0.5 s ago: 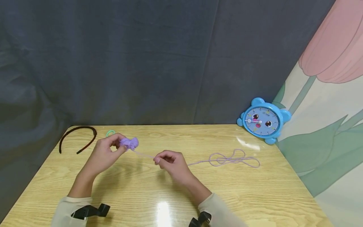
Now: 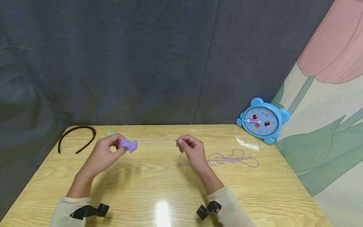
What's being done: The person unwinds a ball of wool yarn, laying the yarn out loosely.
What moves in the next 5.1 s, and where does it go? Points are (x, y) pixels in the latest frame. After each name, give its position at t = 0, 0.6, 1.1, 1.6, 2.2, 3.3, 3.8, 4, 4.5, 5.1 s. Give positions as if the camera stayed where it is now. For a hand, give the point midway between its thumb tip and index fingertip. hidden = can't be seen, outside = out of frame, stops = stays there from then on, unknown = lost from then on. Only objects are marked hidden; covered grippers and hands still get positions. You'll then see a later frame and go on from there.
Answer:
ball of purple yarn: (128, 146) (127, 144) (125, 144) (124, 142) (124, 139) (130, 143) (129, 145) (129, 146) (125, 145) (120, 143)
left hand: (131, 147) (129, 147) (128, 147) (127, 145) (128, 144) (134, 143) (137, 141) (138, 145) (138, 143) (134, 142)
right hand: (181, 141) (191, 138) (200, 133) (206, 131) (207, 130) (206, 131) (206, 131) (206, 131) (209, 130) (224, 129)

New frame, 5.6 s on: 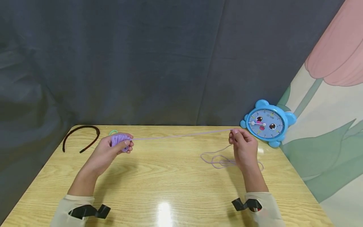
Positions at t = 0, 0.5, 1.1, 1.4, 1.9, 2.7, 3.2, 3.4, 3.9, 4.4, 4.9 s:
ball of purple yarn: (120, 142) (119, 141) (118, 141) (117, 140) (115, 140) (113, 139) (114, 139) (115, 139) (117, 140) stops
left hand: (135, 140) (134, 140) (133, 140) (131, 139) (129, 138) (127, 137) (128, 138) (129, 138) (131, 139) stops
right hand: (237, 130) (246, 129) (255, 128) (260, 127) (269, 128) (282, 131) (278, 132) (276, 131) (234, 129) (191, 141) (164, 148)

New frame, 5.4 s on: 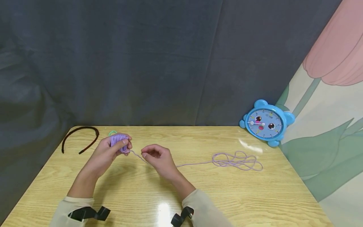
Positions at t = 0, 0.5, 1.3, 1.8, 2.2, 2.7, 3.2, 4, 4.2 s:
right hand: (146, 153) (140, 158) (163, 149) (171, 146) (177, 143) (185, 138) (191, 135) (195, 136) (198, 137)

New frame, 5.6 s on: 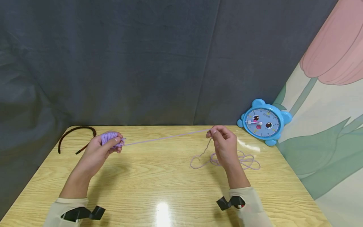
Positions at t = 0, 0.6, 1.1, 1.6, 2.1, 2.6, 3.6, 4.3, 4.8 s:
right hand: (216, 131) (221, 129) (226, 128) (234, 125) (240, 124) (246, 124) (264, 127) (280, 129) (277, 130)

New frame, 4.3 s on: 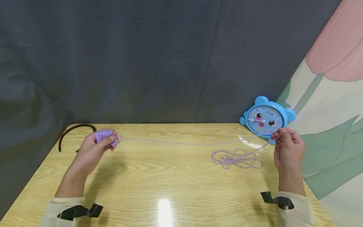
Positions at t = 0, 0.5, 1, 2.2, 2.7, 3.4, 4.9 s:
ball of purple yarn: (105, 137) (110, 138) (110, 138) (112, 139) (113, 139) (114, 140) (109, 140)
left hand: (121, 136) (124, 137) (125, 138) (126, 138) (127, 139) (129, 140) (126, 139)
right hand: (284, 128) (281, 129) (248, 127) (170, 137) (151, 143) (145, 150) (199, 134)

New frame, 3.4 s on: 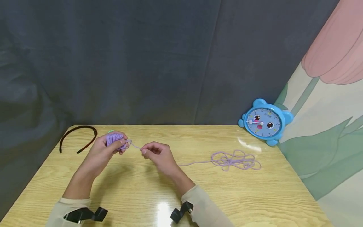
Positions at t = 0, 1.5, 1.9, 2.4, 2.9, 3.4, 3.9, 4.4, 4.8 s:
ball of purple yarn: (116, 141) (111, 140) (111, 140) (111, 140) (109, 139) stops
left hand: (131, 140) (128, 140) (127, 140) (127, 139) (125, 139) stops
right hand: (146, 151) (199, 135) (207, 131) (216, 129) (221, 128) (229, 129) (240, 129) (248, 128) (255, 127)

